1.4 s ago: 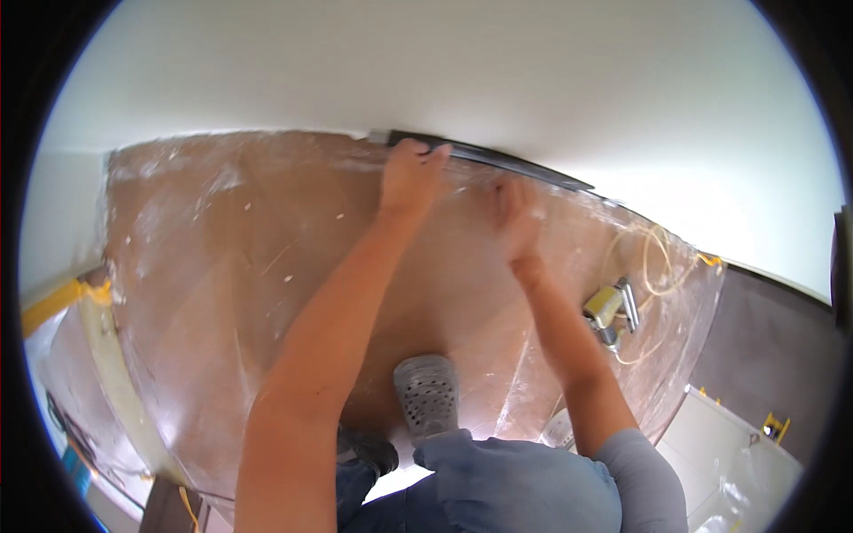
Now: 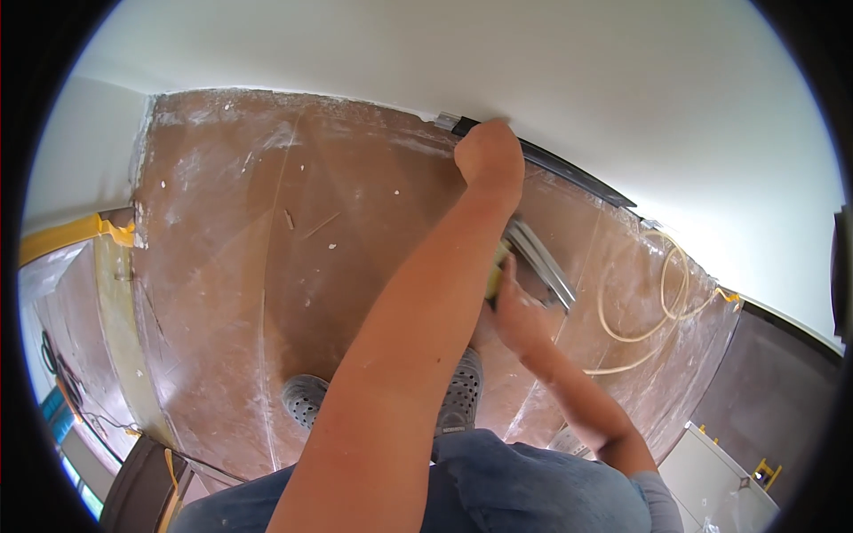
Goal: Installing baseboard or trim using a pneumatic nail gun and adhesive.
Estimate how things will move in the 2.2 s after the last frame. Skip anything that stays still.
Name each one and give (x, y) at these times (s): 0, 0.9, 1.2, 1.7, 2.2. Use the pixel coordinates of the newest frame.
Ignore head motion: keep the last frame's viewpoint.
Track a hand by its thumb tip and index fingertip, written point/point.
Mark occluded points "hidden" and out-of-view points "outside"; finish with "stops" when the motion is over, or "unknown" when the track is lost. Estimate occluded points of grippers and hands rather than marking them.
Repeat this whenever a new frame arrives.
yellow pneumatic nail gun with air hose: (520, 270) (426, 176) stops
right hand: (488, 300)/(512, 255) (423, 215)/(443, 181) (413, 220)/(430, 184) (416, 219)/(448, 183) (420, 215)/(440, 177)

